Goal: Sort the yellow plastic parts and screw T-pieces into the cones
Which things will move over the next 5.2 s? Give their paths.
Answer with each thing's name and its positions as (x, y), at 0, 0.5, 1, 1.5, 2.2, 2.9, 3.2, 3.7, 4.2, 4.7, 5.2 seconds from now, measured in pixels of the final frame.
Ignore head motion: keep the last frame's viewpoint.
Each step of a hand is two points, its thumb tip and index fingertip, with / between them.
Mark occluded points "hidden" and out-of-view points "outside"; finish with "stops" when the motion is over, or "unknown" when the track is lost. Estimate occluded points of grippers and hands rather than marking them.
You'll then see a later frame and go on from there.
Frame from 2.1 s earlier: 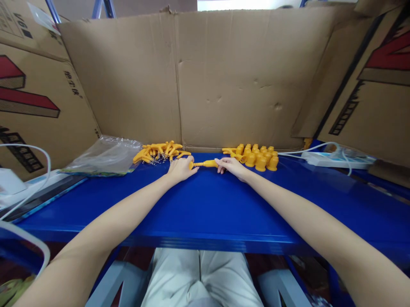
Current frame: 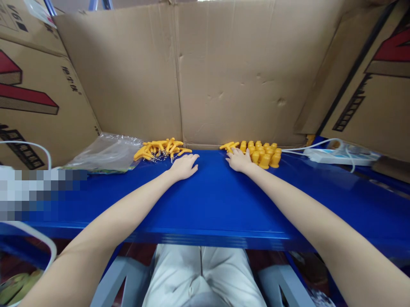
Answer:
yellow plastic cone: (255, 157) (255, 157) (255, 157) (255, 160) (243, 161) (230, 161) stops
left hand: (197, 165)/(198, 157) (197, 165)/(198, 157) (197, 165)/(198, 158) (197, 165)/(198, 159) (197, 165)/(198, 159) (197, 165)/(195, 166) (196, 166)/(196, 166) (176, 153)/(181, 149) (175, 159)/(174, 154) (172, 153)/(175, 149) (173, 153)/(175, 152)
right hand: (227, 157)/(227, 154) (225, 158)/(223, 152) (250, 150)/(249, 147) (255, 153)/(256, 152) (244, 154)/(242, 156) (227, 156)/(228, 156) (224, 165)/(226, 164) (224, 166)/(227, 166) stops

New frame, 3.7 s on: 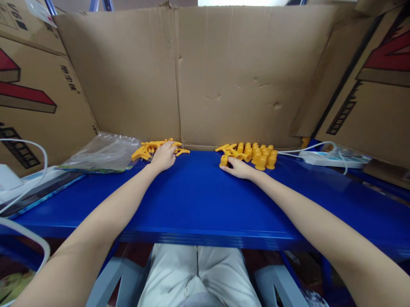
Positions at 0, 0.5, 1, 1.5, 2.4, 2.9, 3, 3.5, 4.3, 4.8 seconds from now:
yellow plastic cone: (224, 160) (224, 161) (223, 161) (224, 160) (223, 161) (223, 160) (223, 160) (225, 163) (217, 164) (215, 160)
yellow T-handle corkscrew piece: hidden hidden hidden (163, 150) (192, 157) (193, 165) (192, 164) (193, 164) (192, 166) (196, 164)
left hand: (174, 154)/(179, 149) (173, 159)/(172, 154) (170, 153)/(174, 149) (171, 153)/(174, 153) (187, 160)/(191, 161) (196, 167)/(195, 163) (196, 167)/(195, 160) (194, 166)/(189, 165) (197, 169)/(190, 167) (195, 168)/(197, 163)
right hand: (221, 166)/(224, 167) (221, 166)/(223, 168) (220, 166)/(224, 168) (221, 166)/(224, 168) (220, 166)/(223, 168) (221, 166)/(224, 168) (220, 166)/(224, 168) (225, 166)/(224, 160) (217, 168)/(215, 162) (215, 161)/(214, 154)

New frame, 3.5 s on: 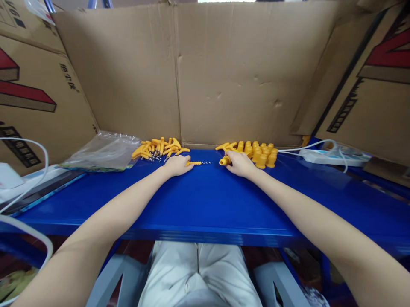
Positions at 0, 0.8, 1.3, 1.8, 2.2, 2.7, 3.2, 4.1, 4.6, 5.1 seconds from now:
yellow plastic cone: (225, 161) (217, 163) (215, 158) (206, 160) (207, 161) stops
right hand: (225, 164)/(224, 159) (217, 167)/(215, 161) (215, 159)/(214, 152) (211, 162)/(210, 155) (211, 161)/(210, 159) (214, 152)/(216, 167) (213, 156)/(214, 167) (213, 155)/(213, 167) (213, 156)/(212, 166) (212, 165)/(210, 162)

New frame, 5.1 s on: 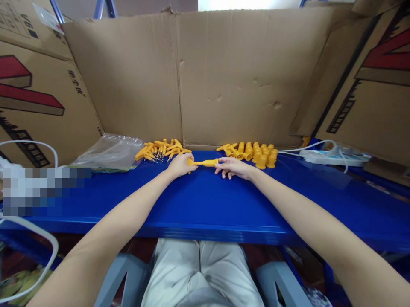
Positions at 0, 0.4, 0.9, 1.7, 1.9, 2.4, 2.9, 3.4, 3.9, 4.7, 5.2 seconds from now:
yellow plastic cone: (211, 163) (211, 163) (211, 162) (211, 162) (210, 163) (209, 162) (212, 159) (227, 141) (225, 149) (223, 155) (223, 155)
yellow T-handle corkscrew piece: (194, 163) (194, 163) (194, 163) (194, 163) (193, 163) (193, 163) (195, 162) (216, 138) (220, 147) (216, 148) (216, 148)
right hand: (213, 165)/(211, 163) (213, 162)/(212, 165) (212, 165)/(211, 163) (217, 151)/(213, 166) (217, 152)/(211, 162) (213, 161)/(210, 162) (214, 155)/(212, 158) (223, 146)/(222, 141) (225, 156)/(218, 155) (255, 155)/(266, 154) (256, 171)/(257, 166)

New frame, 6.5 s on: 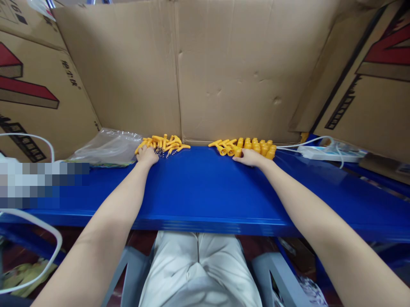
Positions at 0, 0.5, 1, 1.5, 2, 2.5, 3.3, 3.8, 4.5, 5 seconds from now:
yellow plastic cone: (238, 153) (238, 153) (238, 153) (237, 153) (237, 153) (238, 153) (237, 153) (233, 154) (216, 159) (212, 157)
yellow T-handle corkscrew piece: hidden hidden hidden (138, 151) (142, 142) (182, 149) (186, 158) (187, 159) (190, 161) (193, 160)
right hand: (233, 158)/(238, 159) (233, 158)/(237, 158) (233, 158)/(238, 159) (233, 158)/(237, 158) (232, 158)/(236, 158) (232, 158)/(236, 158) (233, 158)/(237, 158) (230, 159)/(234, 158) (218, 162)/(217, 157) (212, 160)/(211, 155)

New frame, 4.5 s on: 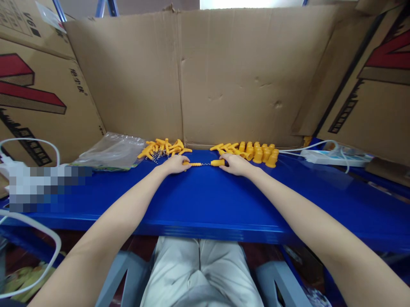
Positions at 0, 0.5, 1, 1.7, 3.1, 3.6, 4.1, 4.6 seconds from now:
left hand: (190, 165)/(190, 164) (195, 164)/(194, 160) (194, 165)/(195, 159) (193, 165)/(192, 161) (198, 166)/(193, 160) (198, 165)/(193, 161) stops
right hand: (220, 166)/(218, 161) (214, 164)/(213, 159) (212, 163)/(213, 156) (214, 159)/(214, 158) (213, 154)/(219, 163) (212, 159)/(215, 159) (212, 166)/(214, 162) (211, 161)/(216, 164)

